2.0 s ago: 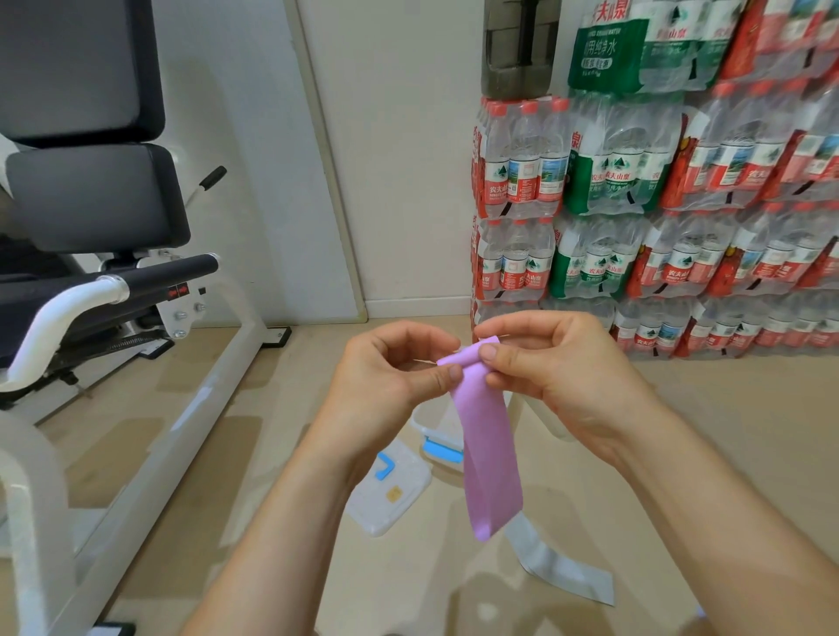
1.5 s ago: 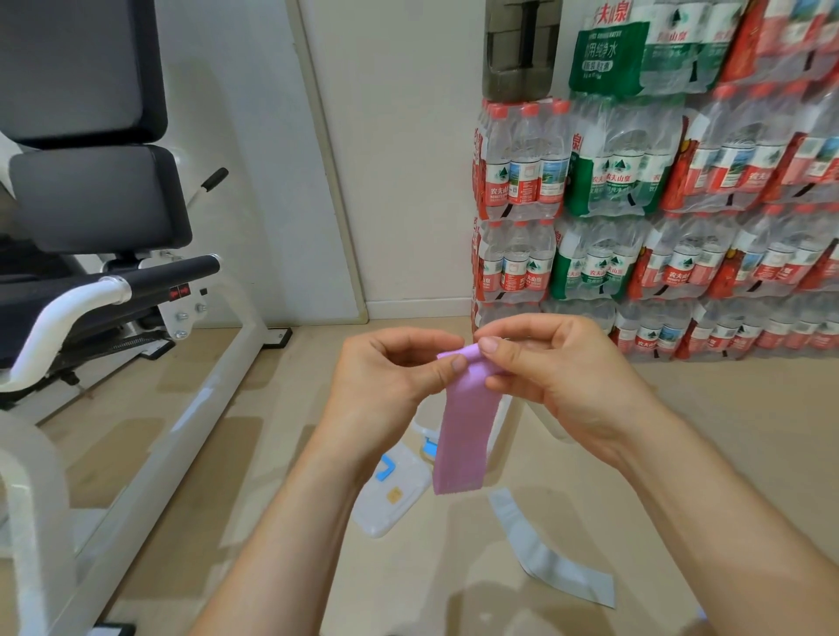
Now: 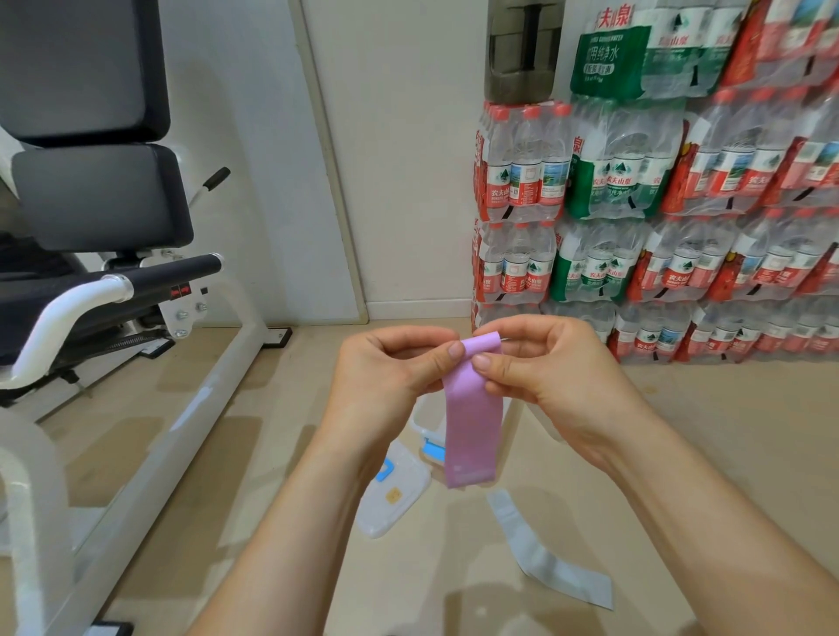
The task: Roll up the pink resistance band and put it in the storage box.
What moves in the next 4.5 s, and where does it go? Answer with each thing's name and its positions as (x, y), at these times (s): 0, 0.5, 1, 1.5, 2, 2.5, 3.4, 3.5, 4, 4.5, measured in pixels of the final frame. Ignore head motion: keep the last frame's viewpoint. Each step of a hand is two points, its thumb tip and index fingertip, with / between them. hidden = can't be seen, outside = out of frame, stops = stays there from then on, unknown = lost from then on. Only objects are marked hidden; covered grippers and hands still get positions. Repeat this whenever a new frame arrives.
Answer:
pink resistance band: (473, 409) (474, 408) (479, 422) (488, 401) (491, 442) (494, 420) (486, 430) (488, 434) (486, 398) (474, 405)
left hand: (464, 349)/(461, 341) (463, 338)/(471, 342) (472, 352)/(463, 345) (480, 385)/(483, 339) (502, 431)/(512, 343) (488, 427)/(492, 345) (461, 460)/(495, 375) (459, 459)/(493, 365) (480, 357)/(483, 353) (469, 366)/(471, 345)
right hand: (470, 362)/(470, 337) (482, 346)/(483, 323) (480, 344)/(471, 333) (485, 350)/(474, 329) (481, 373)/(456, 346) (474, 409)/(457, 358) (467, 394)/(453, 407) (463, 394)/(448, 408) (470, 350)/(461, 359) (472, 346)/(453, 355)

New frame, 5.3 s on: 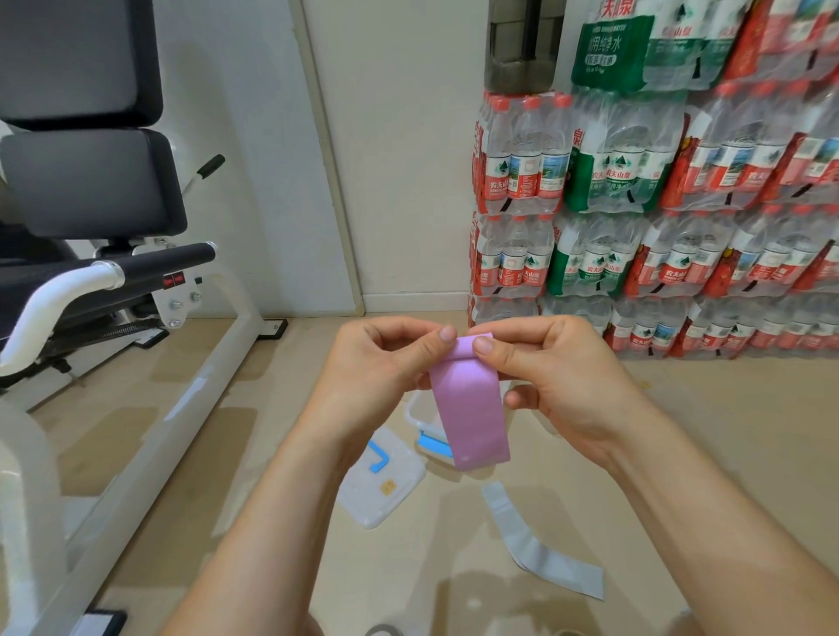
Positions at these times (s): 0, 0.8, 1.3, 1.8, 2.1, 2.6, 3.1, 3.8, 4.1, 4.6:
pink resistance band: (469, 399) (457, 413) (468, 403) (468, 388) (466, 399) (477, 395) (470, 398) (472, 381) stops

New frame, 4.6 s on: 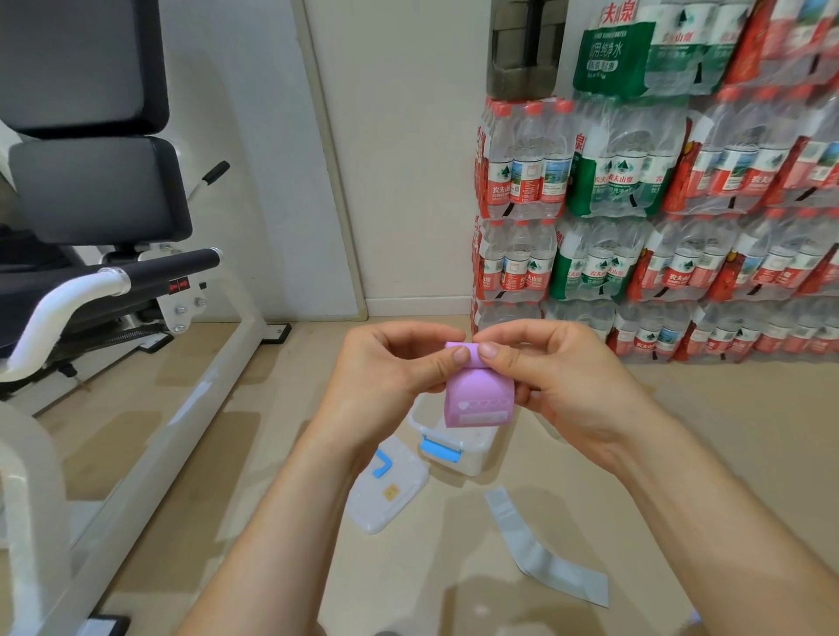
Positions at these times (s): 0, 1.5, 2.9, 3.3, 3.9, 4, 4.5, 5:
pink resistance band: (478, 386) (471, 387) (488, 358) (492, 369) (459, 330) (459, 327) (467, 342) (463, 333)
left hand: (468, 352)/(464, 338) (466, 357)/(479, 339) (465, 401)/(500, 332) (492, 370)/(508, 336) (468, 344)/(469, 326) (471, 340)/(472, 328) (462, 331)/(461, 326) (467, 341)/(454, 307)
right hand: (474, 349)/(467, 346) (470, 361)/(466, 353) (494, 344)/(498, 320) (493, 358)/(488, 332) (477, 354)/(453, 334) (470, 360)/(456, 332) (474, 356)/(482, 303) (468, 351)/(475, 313)

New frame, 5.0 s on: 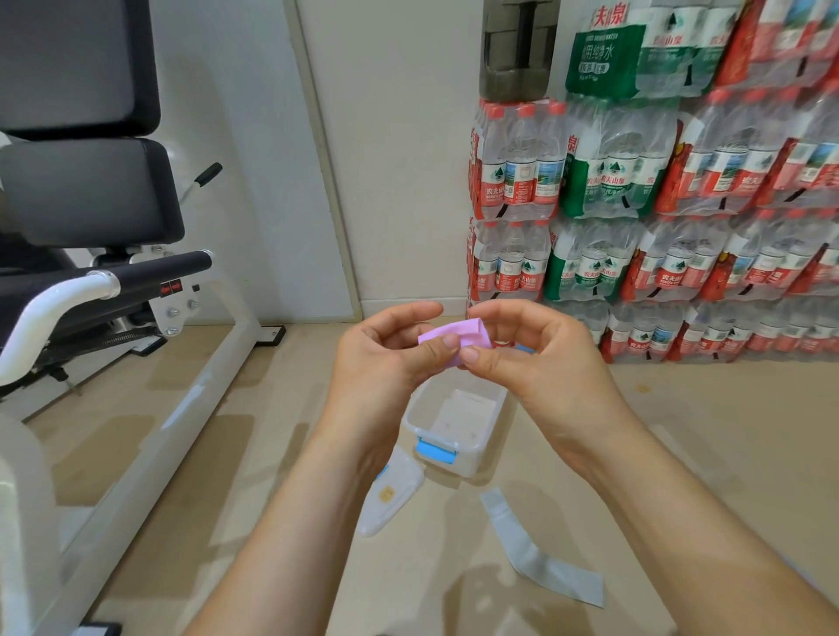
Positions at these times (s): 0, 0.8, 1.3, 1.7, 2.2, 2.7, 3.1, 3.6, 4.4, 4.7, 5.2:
pink resistance band: (455, 336) (462, 333) (472, 332) (491, 342) (496, 365) (477, 397) (474, 365) (561, 364) (541, 381) (470, 425) (433, 459)
frosted white lid with blue handle: (389, 488) (389, 488) (389, 488) (389, 488) (389, 488) (389, 488) (389, 488) (389, 488) (389, 488) (389, 488) (364, 449)
left hand: (459, 343)/(446, 309) (464, 339)/(463, 330) (462, 349)/(464, 328) (508, 366)/(487, 342) (547, 408)/(534, 308) (500, 412)/(499, 370) (510, 388)/(505, 341) (550, 336)/(556, 326) (458, 509)/(483, 497) (420, 489)/(434, 471) (376, 549)/(381, 529)
right hand: (459, 353)/(466, 315) (471, 333)/(463, 308) (485, 322)/(487, 301) (491, 328)/(489, 321) (499, 340)/(472, 319) (462, 372)/(477, 383) (475, 383)/(482, 364) (566, 384)/(553, 349) (551, 385)/(549, 374) (471, 430)/(475, 425) (445, 464)/(436, 456)

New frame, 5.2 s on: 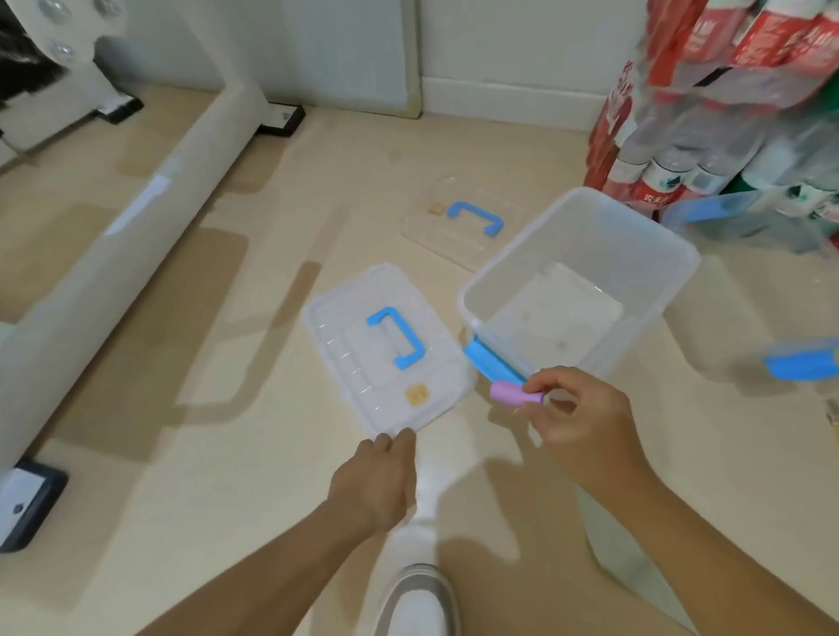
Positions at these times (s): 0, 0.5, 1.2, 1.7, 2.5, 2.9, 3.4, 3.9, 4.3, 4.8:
pink resistance band: (515, 393) (343, 401) (637, 244) (706, 238) (654, 410) outside hidden hidden hidden outside
frosted white storage box with blue latches: (577, 295) (456, 313) (316, 321) stops
frosted white lid with blue handle: (389, 348) (191, 311) stops
clear storage box with blue latches: (760, 295) (760, 295) (760, 295) (760, 295) (625, 355) (638, 344) stops
clear lid with blue handle: (468, 226) (468, 226) (468, 226) (468, 226) (535, 246) (628, 103) hidden hidden outside (724, 231)
left hand: (389, 486)/(401, 451) (377, 276)/(404, 254) (534, 276)/(494, 273) (511, 281)/(505, 282) (520, 254)/(554, 251) (615, 140)/(701, 104) unknown
right hand: (533, 406)/(524, 394) (353, 406)/(338, 397) (630, 266)/(639, 254) (701, 255)/(706, 248) (664, 419)/(659, 414) outside unknown

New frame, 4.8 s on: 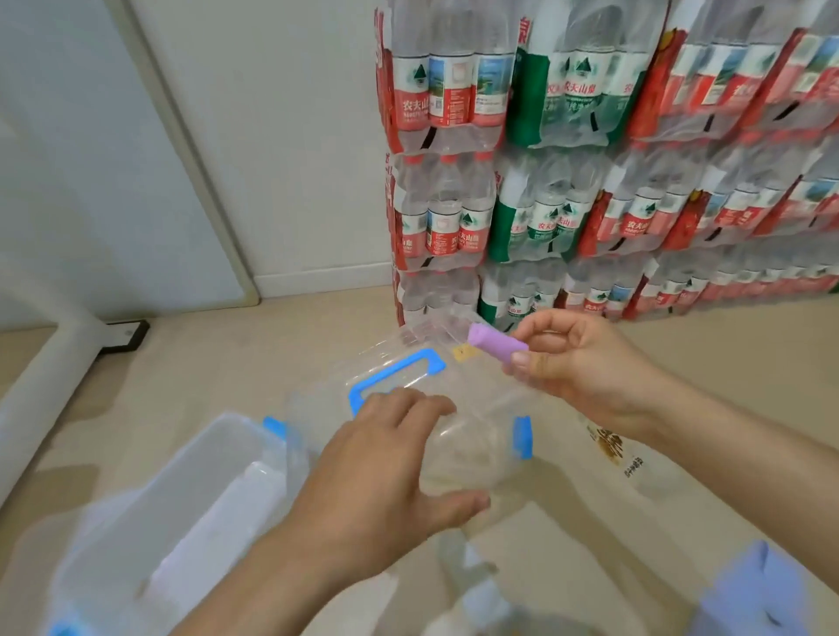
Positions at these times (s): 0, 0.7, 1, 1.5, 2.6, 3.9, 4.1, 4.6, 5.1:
pink resistance band: (497, 344) (458, 465) (503, 484) (441, 477) (416, 480) (427, 474) stops
clear storage box with blue latches: (465, 443) (465, 443) (460, 457) (484, 491) stops
clear lid with blue handle: (400, 393) (394, 386) (395, 394) (396, 408) (390, 413) (478, 473) (479, 471) (482, 474) (484, 477)
left hand: (491, 496)/(465, 404) (397, 419)/(382, 407) (402, 427)/(386, 417) (398, 448)/(384, 434) (395, 451)/(382, 437) (479, 595)/(497, 545) (502, 585)/(502, 544) (456, 524)/(451, 497) (425, 516)/(408, 489)
right hand: (508, 363)/(513, 344) (466, 470)/(466, 462) (516, 487)/(514, 482) (446, 477)/(442, 476) (433, 490)/(419, 483) (556, 467)/(552, 455) (551, 463)/(548, 448) (552, 464)/(552, 448) (554, 470)/(554, 472)

